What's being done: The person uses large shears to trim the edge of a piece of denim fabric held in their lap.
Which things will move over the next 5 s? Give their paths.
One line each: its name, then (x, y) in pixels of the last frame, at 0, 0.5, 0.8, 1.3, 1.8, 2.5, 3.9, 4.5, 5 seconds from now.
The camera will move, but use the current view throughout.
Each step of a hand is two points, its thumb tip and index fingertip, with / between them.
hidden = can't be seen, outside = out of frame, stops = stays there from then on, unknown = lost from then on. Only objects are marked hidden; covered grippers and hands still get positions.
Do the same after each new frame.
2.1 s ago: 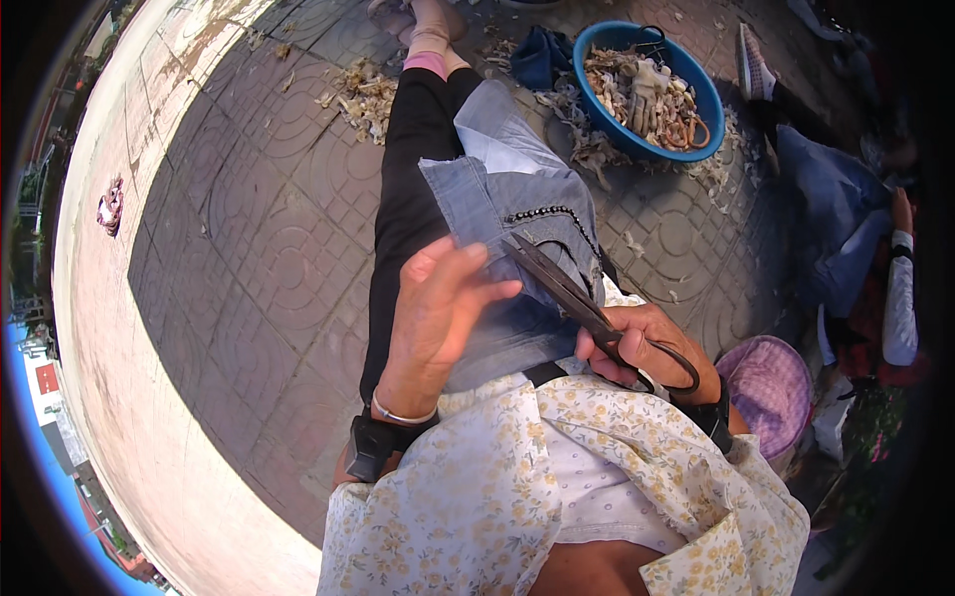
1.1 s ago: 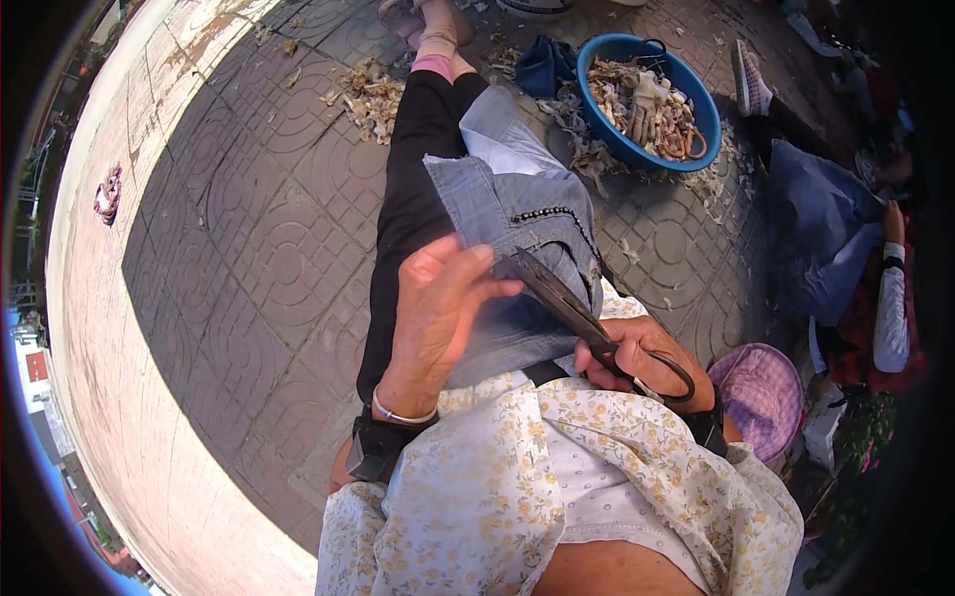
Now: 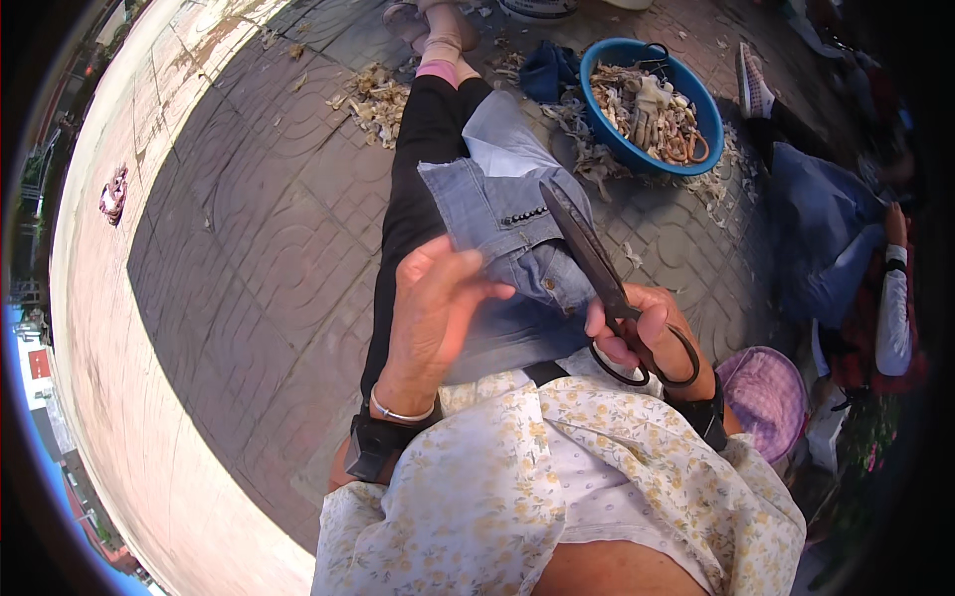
large dark metal shears: (610, 292) (593, 322) (591, 323) (589, 322) (594, 283) (586, 321) (591, 314) (590, 323) (583, 321)
light blue denim piece with black beads: (510, 232) (517, 226) (515, 228) (517, 229) (534, 241) (508, 221) stops
left hand: (479, 252)/(497, 234) (492, 249)/(503, 230) (492, 253)/(498, 232) (496, 255)/(502, 239) (517, 277)/(524, 264) (482, 243)/(492, 229) (479, 244)/(490, 226) (488, 250)/(493, 231) (487, 248)/(496, 232)
right hand: (661, 312)/(599, 330) (643, 329)/(588, 363) (636, 328)/(587, 365) (617, 334)/(587, 365) (614, 317)/(584, 331) (630, 333)/(584, 363) (645, 323)/(583, 344) (630, 328)/(587, 364) (606, 342)/(583, 357)

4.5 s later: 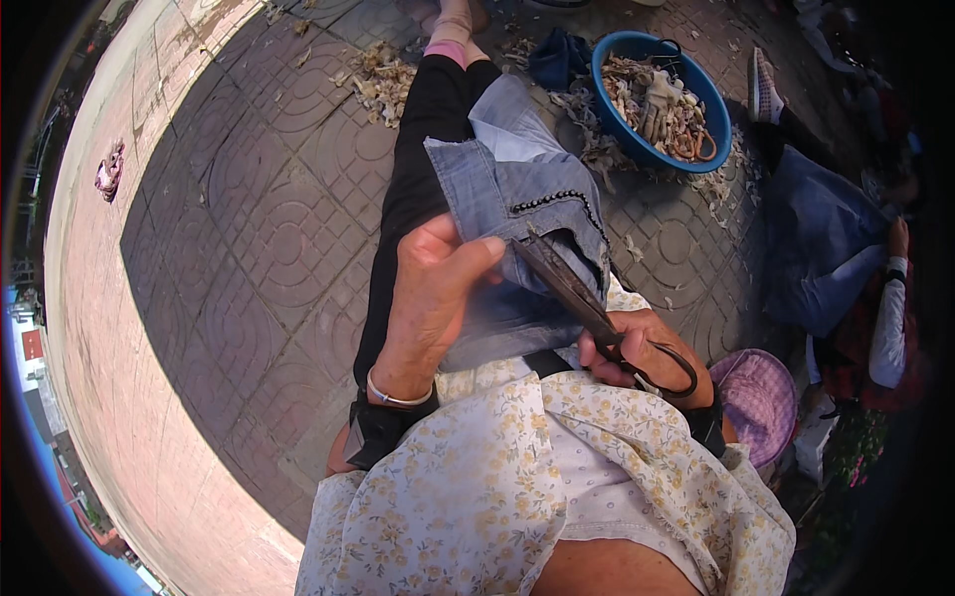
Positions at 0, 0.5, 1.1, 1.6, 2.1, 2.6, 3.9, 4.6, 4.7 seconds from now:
large dark metal shears: (600, 323) (593, 321) (593, 303) (600, 327) (598, 326) (590, 322) (602, 330) (596, 340) (596, 339)
light blue denim piece with black beads: (519, 218) (522, 216) (536, 222) (520, 222) (519, 225) (519, 226) (524, 231) stops
left hand: (498, 243)/(504, 223) (498, 240)/(507, 224) (503, 251)/(509, 232) (500, 248)/(503, 220) (500, 252)/(502, 224) (496, 254)/(503, 227) (510, 260)/(511, 232) (502, 267)/(503, 236) (502, 267)/(503, 236)
right hand: (642, 331)/(593, 365) (617, 344)/(588, 358) (615, 321)/(591, 355) (659, 337)/(593, 366) (652, 332)/(590, 367) (604, 347)/(590, 362) (646, 350)/(599, 373) (632, 361)/(589, 376) (631, 360)/(589, 376)

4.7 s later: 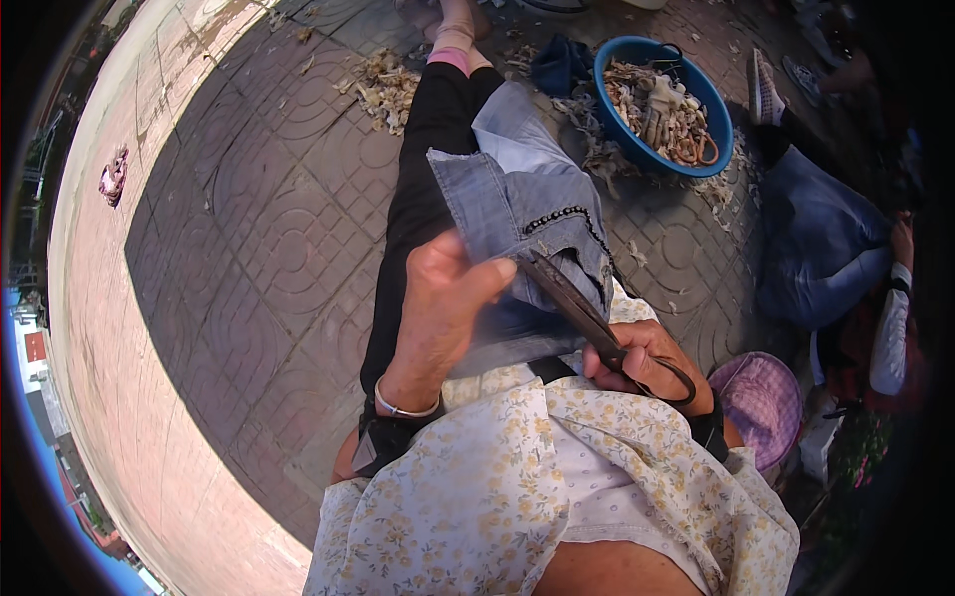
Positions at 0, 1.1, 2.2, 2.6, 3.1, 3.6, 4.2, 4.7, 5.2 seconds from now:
large dark metal shears: (601, 337) (596, 325) (597, 326) (592, 323) (591, 322) (594, 322) (624, 280) (603, 318) (599, 324)
light blue denim piece with black beads: (530, 237) (524, 226) (524, 225) (523, 223) (522, 223) (526, 224) (518, 215) stops
left hand: (508, 266)/(509, 236) (500, 255)/(505, 223) (504, 251)/(507, 222) (501, 246)/(506, 219) (499, 246)/(504, 219) (507, 252)/(512, 224) (497, 237)/(508, 211) (489, 237)/(501, 206) (497, 244)/(505, 209)
right hand: (636, 356)/(595, 374) (645, 324)/(587, 373) (640, 334)/(589, 369) (625, 338)/(583, 364) (620, 337)/(585, 363) (625, 335)/(589, 366) (667, 293)/(605, 324) (659, 335)/(596, 361) (649, 342)/(593, 366)

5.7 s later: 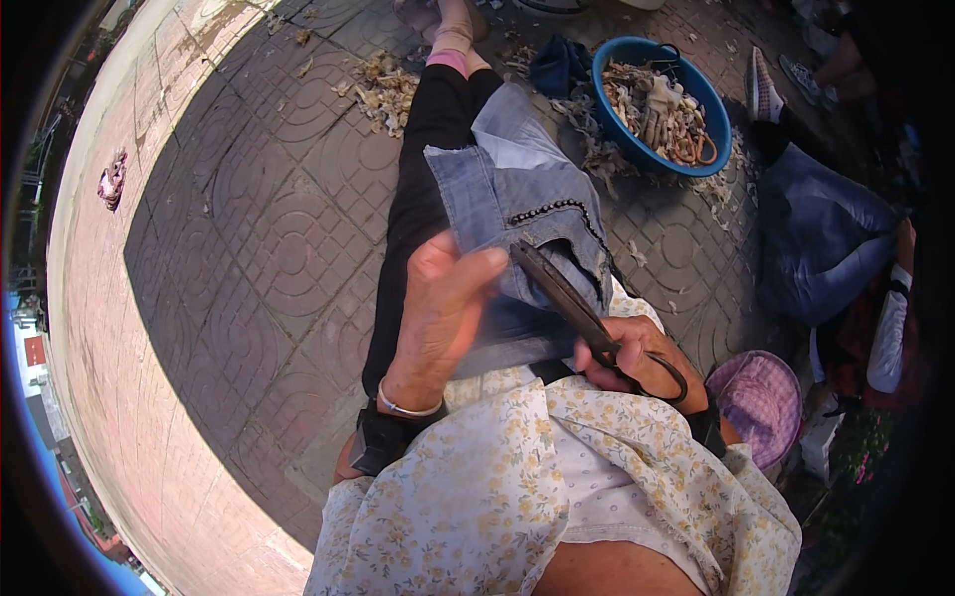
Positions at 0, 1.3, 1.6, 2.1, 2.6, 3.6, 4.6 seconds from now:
right hand: (633, 351)/(588, 371) (649, 346)/(587, 378) (647, 343)/(586, 381) (650, 339)/(586, 381) (637, 340)/(583, 378) (656, 336)/(591, 359) (657, 344)/(585, 380)

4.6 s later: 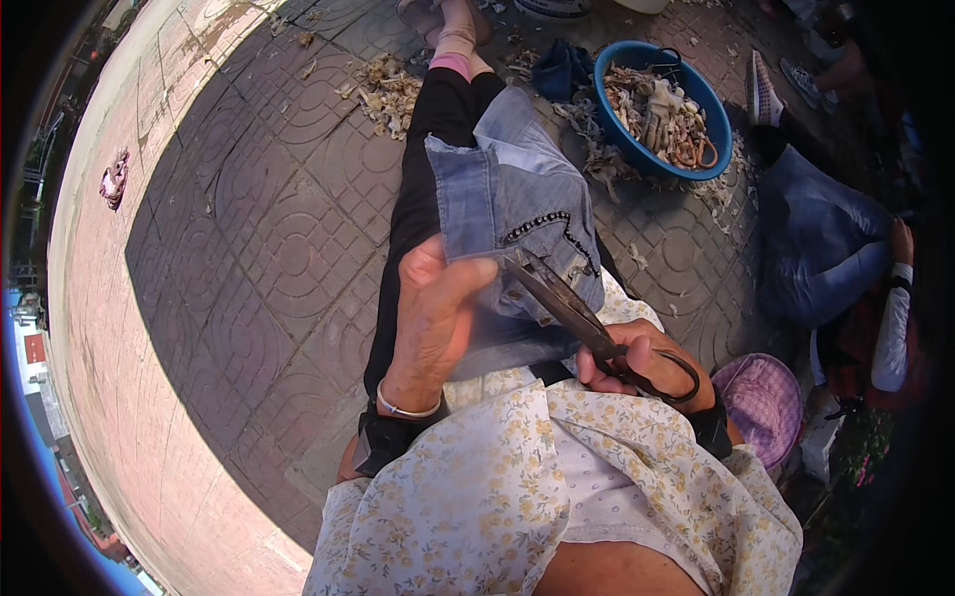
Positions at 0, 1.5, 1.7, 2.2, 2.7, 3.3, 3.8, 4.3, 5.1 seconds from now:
large dark metal shears: (597, 338) (596, 350) (596, 351) (592, 343) (587, 332) (582, 327) (600, 319) (627, 309) (611, 343)
light blue denim piece with black beads: (510, 243) (503, 246) (505, 249) (503, 241) (528, 225) (545, 236) (535, 240) (535, 236) (523, 238)
left hand: (487, 266)/(497, 227) (480, 273)/(493, 229) (486, 272)/(498, 228) (481, 265)/(492, 227) (482, 243)/(484, 228) (511, 307)/(522, 269) (502, 301)/(517, 264) (520, 263)/(523, 250) (508, 264)/(511, 237)
right hand: (658, 342)/(587, 380) (655, 365)/(592, 389) (654, 362)/(589, 387) (642, 348)/(585, 384) (597, 349)/(577, 367) (589, 348)/(575, 346) (610, 333)/(595, 352) (644, 326)/(607, 348) (657, 357)/(605, 381)

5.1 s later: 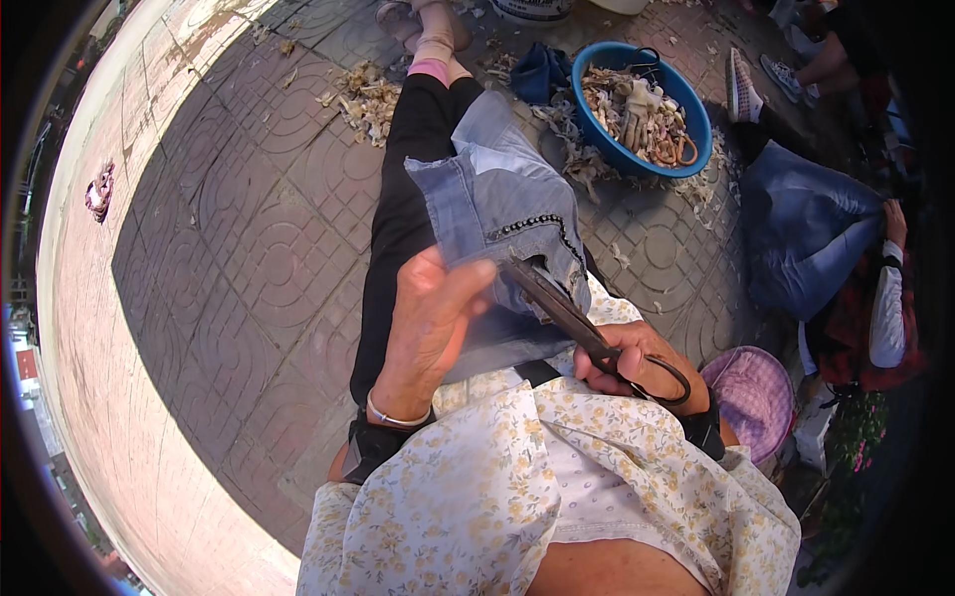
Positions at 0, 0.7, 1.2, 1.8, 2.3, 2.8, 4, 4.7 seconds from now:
large dark metal shears: (592, 341) (583, 335) (581, 326) (589, 331) (587, 341) (584, 341) (570, 339) (559, 322)
light blue denim piece with black beads: (501, 240) (500, 240) (523, 250) (487, 239) (492, 243) (491, 242) (498, 243) (502, 241)
left hand: (487, 266)/(489, 240) (489, 261)/(495, 238) (507, 284)/(514, 260) (476, 264)/(477, 225) (480, 271)/(481, 234) (480, 272)/(481, 235) (491, 276)/(496, 247) (501, 273)/(502, 251)
right hand: (639, 352)/(589, 379) (617, 353)/(581, 375) (604, 351)/(581, 371) (657, 345)/(578, 374) (645, 343)/(578, 382) (641, 339)/(576, 382) (605, 347)/(570, 374) (597, 326)/(559, 371)

